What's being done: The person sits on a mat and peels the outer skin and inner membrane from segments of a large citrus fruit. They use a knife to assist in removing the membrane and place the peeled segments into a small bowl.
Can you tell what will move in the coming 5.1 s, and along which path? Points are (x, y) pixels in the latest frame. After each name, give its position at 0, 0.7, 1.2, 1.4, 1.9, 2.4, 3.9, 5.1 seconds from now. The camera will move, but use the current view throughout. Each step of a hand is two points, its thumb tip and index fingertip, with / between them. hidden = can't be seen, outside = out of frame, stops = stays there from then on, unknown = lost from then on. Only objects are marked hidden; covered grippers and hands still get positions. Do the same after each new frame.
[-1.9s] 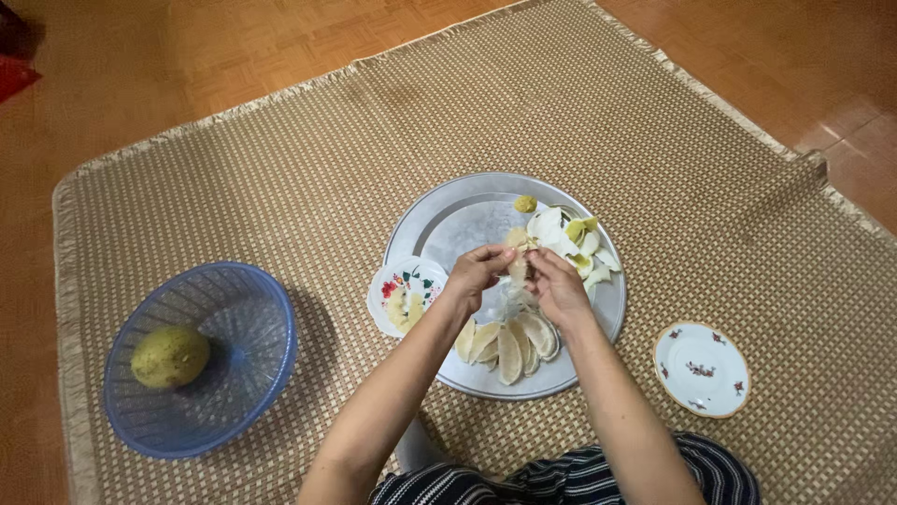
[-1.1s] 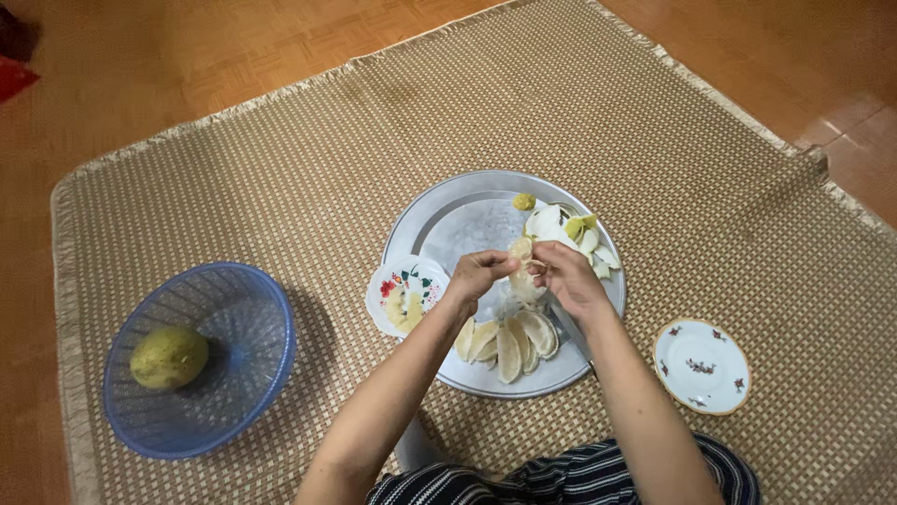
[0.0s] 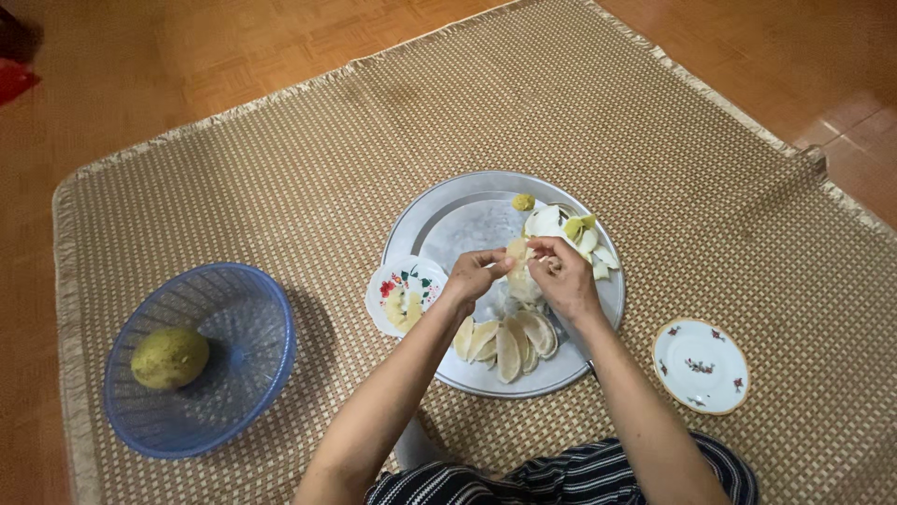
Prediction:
left hand: (511, 262)/(512, 260) (502, 258)/(503, 262) (498, 254)/(496, 248) (498, 254)/(495, 248) (497, 257)/(504, 255) (500, 260)/(508, 258) stops
right hand: (530, 263)/(532, 244) (530, 266)/(526, 247) (510, 259)/(521, 252) (515, 256)/(520, 256) (536, 268)/(538, 264) (543, 293)/(538, 278) (521, 257)/(525, 251) (524, 261)/(521, 265)

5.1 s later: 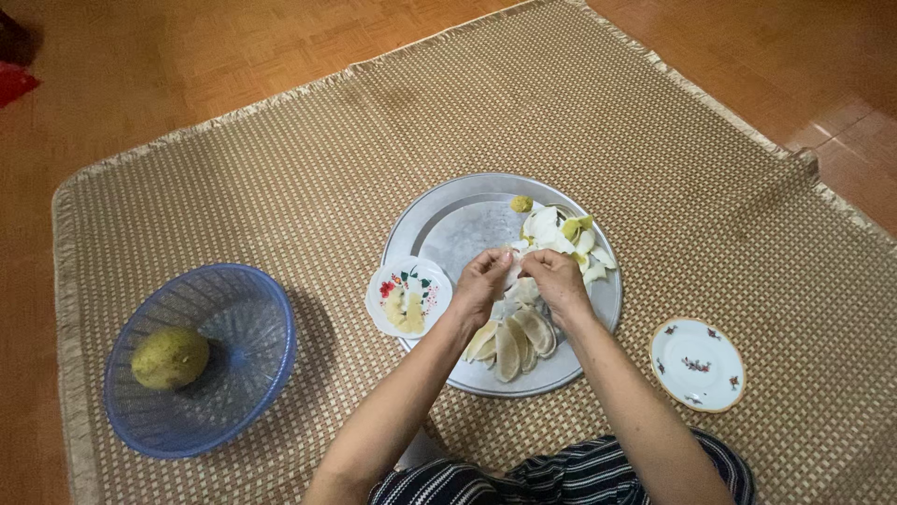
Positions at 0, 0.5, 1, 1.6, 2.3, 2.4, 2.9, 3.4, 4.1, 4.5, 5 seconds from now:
pale yellow pomelo segment: (510, 267) (499, 258) (498, 255) (509, 260) (501, 246) (492, 246) (498, 252) (491, 276) (441, 300) stops
left hand: (508, 255)/(513, 256) (495, 248)/(504, 247) (499, 250)/(498, 244) (511, 245)/(516, 266) (490, 238)/(510, 256) (481, 235)/(501, 253) (495, 267)/(508, 261) (479, 290)/(488, 277) (424, 328)/(422, 293) (421, 325)/(418, 301) (402, 312)/(392, 285)
right hand: (524, 264)/(521, 267) (530, 280)/(526, 286) (502, 274)/(507, 279) (515, 273)/(521, 264) (511, 313)/(515, 312) (514, 332)/(514, 328) (552, 285)/(540, 272) (509, 283)/(495, 262) (445, 308)/(448, 299) (443, 312)/(441, 300) (449, 301)/(445, 287)

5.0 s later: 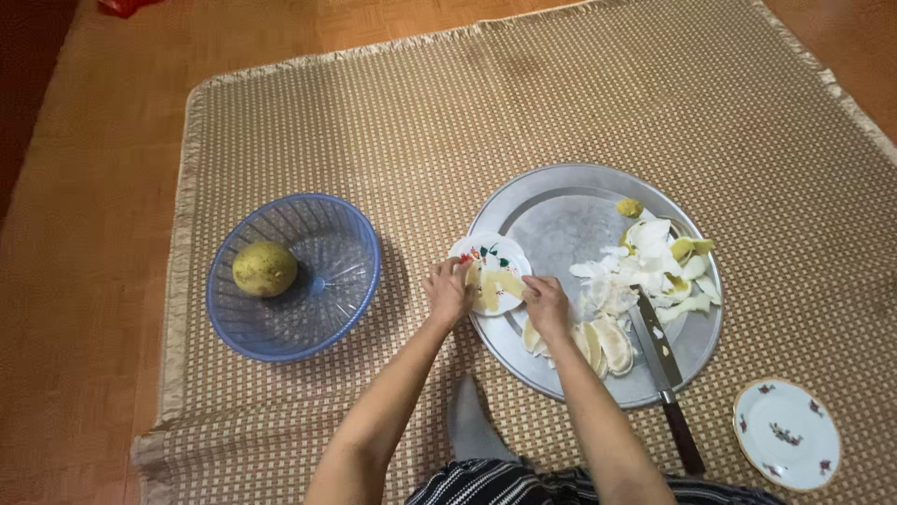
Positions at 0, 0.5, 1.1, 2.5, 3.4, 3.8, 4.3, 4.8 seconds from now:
pale yellow pomelo segment: (510, 285) (504, 286) (507, 290) (502, 298) hidden hidden (503, 305) (503, 305)
left hand: (473, 289)/(469, 260) (477, 288)/(476, 273) (492, 317)/(493, 299) (481, 310)/(488, 276) (511, 297)/(516, 278) (504, 316)/(510, 304) (479, 291)/(491, 267) (477, 319)/(490, 282)
right hand: (524, 291)/(523, 276) (517, 296)/(518, 291) (521, 302)/(532, 274) (518, 311)/(508, 293) (586, 344)/(591, 333) (567, 381)/(585, 339) (531, 322)/(544, 302) (517, 312)/(535, 283)

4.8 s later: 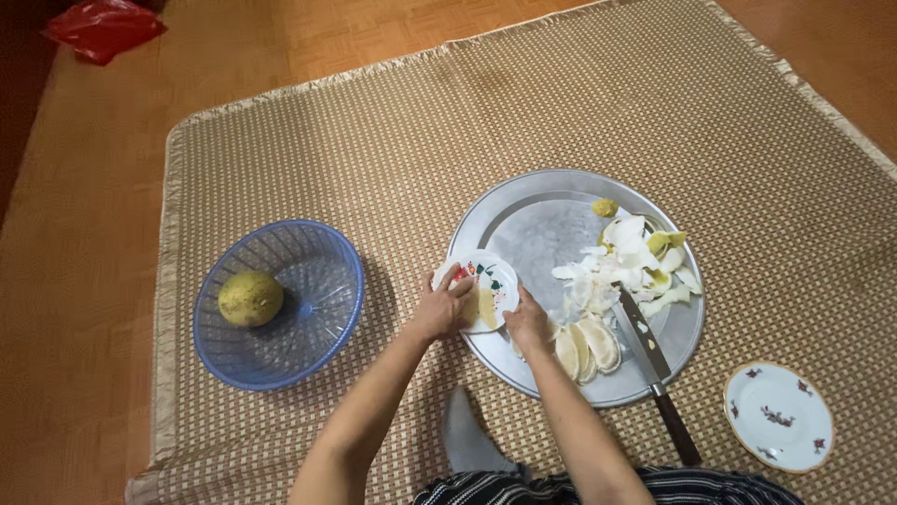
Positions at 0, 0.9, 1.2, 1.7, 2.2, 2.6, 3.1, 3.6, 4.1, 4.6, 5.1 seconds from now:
pale yellow pomelo segment: (566, 353) (566, 353) (566, 353) (563, 356) (580, 316) (564, 321) (551, 296) (549, 273) (560, 279) (549, 270) (564, 295)
kitchen knife with dark handle: (653, 372) (653, 372) (653, 372) (653, 372) (653, 372) (647, 359) (630, 352) (588, 372) (585, 361) (591, 365) (603, 346)
left hand: (464, 325)/(474, 287) (466, 346)/(476, 283) (466, 345)/(475, 287) (542, 319)/(539, 290) (569, 316)/(574, 319) (559, 314)/(565, 307) (547, 290)/(551, 283) (546, 269)/(553, 264) (553, 277)/(551, 283) (544, 267)/(548, 272) (559, 286)/(569, 287)
right hand: (504, 315)/(520, 286) (565, 332)/(571, 316) (575, 337)/(582, 319) (548, 378)/(578, 344) (577, 330)/(578, 317) (620, 353)/(642, 326) (603, 332)/(628, 285) (556, 355)/(566, 306) (555, 344)/(578, 302) (559, 356)/(587, 287) (590, 299)/(576, 324)

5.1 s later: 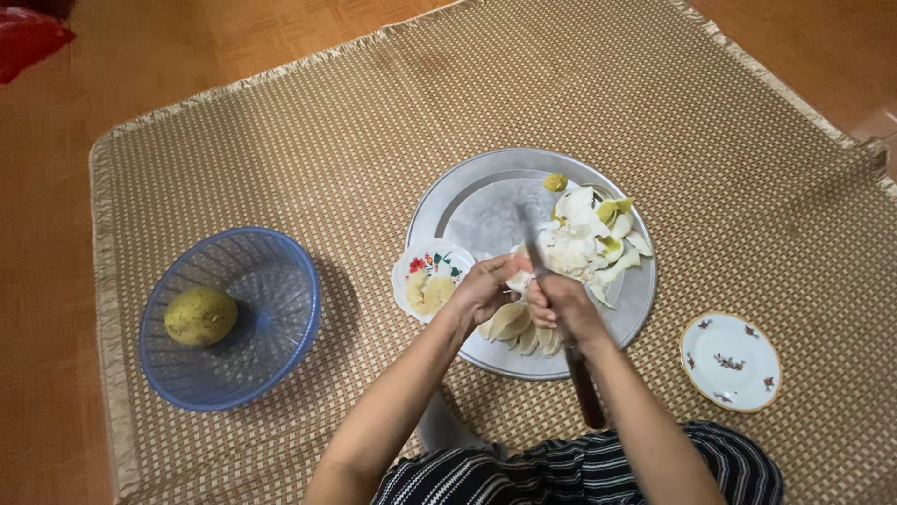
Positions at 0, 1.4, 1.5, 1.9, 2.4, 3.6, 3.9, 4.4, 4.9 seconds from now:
pale yellow pomelo segment: (520, 272) (521, 258) (517, 255) (518, 256) (524, 265) (511, 292) (517, 280) (514, 276) (517, 268)
kitchen knife with dark handle: (558, 316) (543, 305) (544, 311) (547, 314) (566, 312) (547, 303) (588, 328) (612, 336) hidden
left hand: (515, 265)/(525, 265) (516, 262)/(521, 259) (506, 260)/(510, 255) (515, 261)/(520, 255) (516, 258)/(529, 246) (522, 276)/(530, 265) (514, 264)/(531, 260) (509, 261)/(524, 254) (514, 254)/(525, 247)
right hand: (542, 272)/(532, 297) (511, 296)/(536, 237) (514, 304)/(535, 243) (521, 304)/(531, 253) (564, 276)/(546, 259) (517, 296)/(528, 244) (557, 288)/(584, 262) (587, 315)/(632, 286) (571, 281)/(574, 277)

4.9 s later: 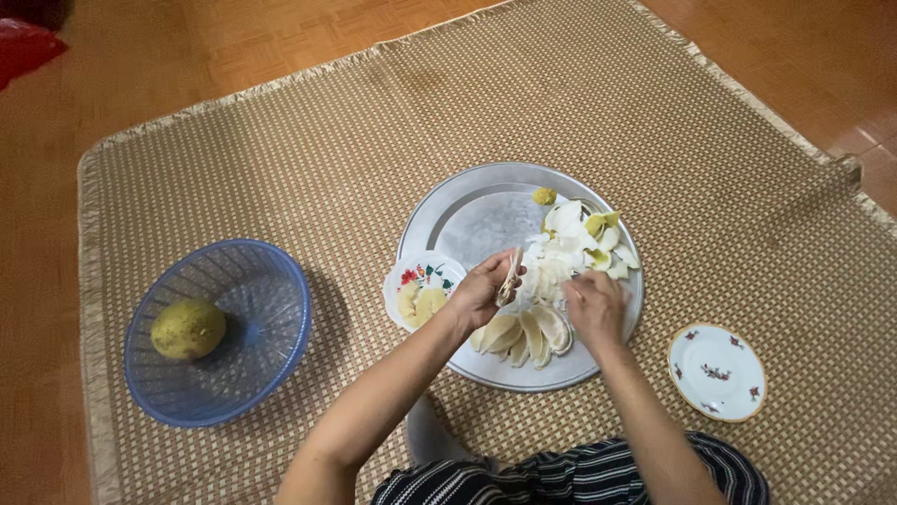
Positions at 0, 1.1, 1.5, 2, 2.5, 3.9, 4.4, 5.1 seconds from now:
pale yellow pomelo segment: (510, 275) (517, 271) (514, 268) (509, 256) (501, 249) (513, 266) stops
left hand: (507, 261)/(518, 254) (521, 264)/(525, 251) (505, 256)/(516, 240) (510, 250)/(501, 219) (508, 246)/(490, 215) (527, 272)/(535, 267) (521, 268)/(530, 259) (527, 277)/(530, 266)
right hand: (563, 287)/(567, 283) (550, 258)/(552, 256) (566, 261)/(573, 266) (540, 272)/(547, 265) (522, 272)/(529, 276) (550, 256)/(557, 252) (577, 263)/(578, 258) (531, 274)/(527, 267)

